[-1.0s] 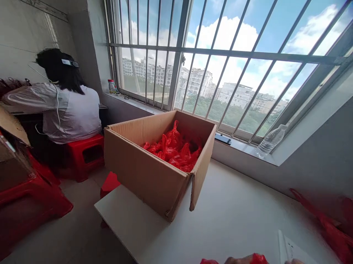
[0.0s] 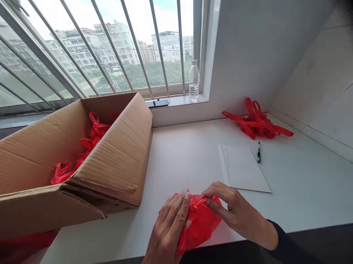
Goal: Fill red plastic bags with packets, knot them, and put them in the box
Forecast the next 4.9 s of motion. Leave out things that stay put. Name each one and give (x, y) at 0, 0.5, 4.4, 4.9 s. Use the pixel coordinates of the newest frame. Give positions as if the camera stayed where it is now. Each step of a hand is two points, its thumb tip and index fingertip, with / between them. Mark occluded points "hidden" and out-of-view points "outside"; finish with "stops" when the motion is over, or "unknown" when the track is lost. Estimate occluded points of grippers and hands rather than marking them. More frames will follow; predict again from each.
red plastic bag: (197, 221) (192, 206) hidden hidden
red plastic bag: (246, 127) (246, 127) (246, 127) (237, 121)
left hand: (182, 221)/(189, 196) (194, 224)/(194, 199) unknown
right hand: (207, 198)/(202, 203) (209, 203)/(203, 196) (224, 153)/(217, 150) (229, 121)/(230, 118)

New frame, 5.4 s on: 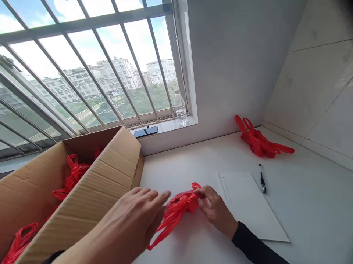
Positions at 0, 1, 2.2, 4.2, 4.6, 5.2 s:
red plastic bag: (181, 206) (186, 221) (178, 217) (195, 237) (197, 225) (199, 233)
left hand: (172, 221)/(178, 216) (184, 220)/(181, 212) (169, 216)/(172, 210) (177, 246)/(173, 230) (197, 234)/(194, 227) (192, 234)/(183, 226)
right hand: (200, 201)/(195, 197) (201, 209)/(203, 207) (196, 222)/(196, 223) (203, 218)/(200, 197) (201, 223)/(191, 212) (205, 223)/(194, 213)

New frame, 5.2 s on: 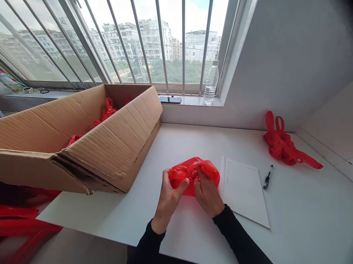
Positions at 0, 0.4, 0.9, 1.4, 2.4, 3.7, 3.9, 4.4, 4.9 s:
red plastic bag: (193, 175) (182, 175) (186, 171) (181, 175) (190, 174) (189, 174) (188, 172) (194, 172) (188, 190)
left hand: (185, 177)/(180, 171) (167, 164)/(169, 168) (178, 168)/(175, 164) (165, 165)/(169, 170) (172, 168)/(174, 171) (175, 169)/(175, 160) (174, 170)/(165, 156) (175, 176)/(183, 171) (157, 169)/(161, 176)
right hand: (197, 178)/(191, 169) (192, 178)/(192, 167) (189, 183)/(186, 169) (188, 184)/(185, 178) (207, 172)/(205, 178) (205, 172)/(204, 170) (208, 170)/(210, 159) (207, 169)/(208, 166) (229, 178)/(228, 183)

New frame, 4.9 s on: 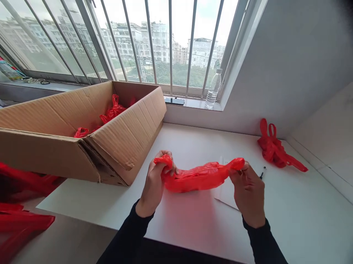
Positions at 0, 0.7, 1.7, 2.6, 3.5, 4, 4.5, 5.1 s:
red plastic bag: (196, 177) (204, 201) (192, 213) (191, 207) (194, 198) (195, 200) (173, 158) (169, 166)
left hand: (169, 158)/(172, 164) (199, 185)/(199, 200) (196, 187)/(194, 192) (162, 201)/(171, 184) (190, 211)/(198, 194) (181, 202)/(189, 187) (172, 159)/(166, 154) (168, 164)/(169, 166)
right hand: (231, 169)/(230, 174) (220, 172)/(214, 176) (202, 202)/(198, 201) (212, 187)/(209, 189) (199, 201)/(195, 196) (232, 173)/(228, 171) (262, 152)/(266, 149) (228, 168)/(227, 161)

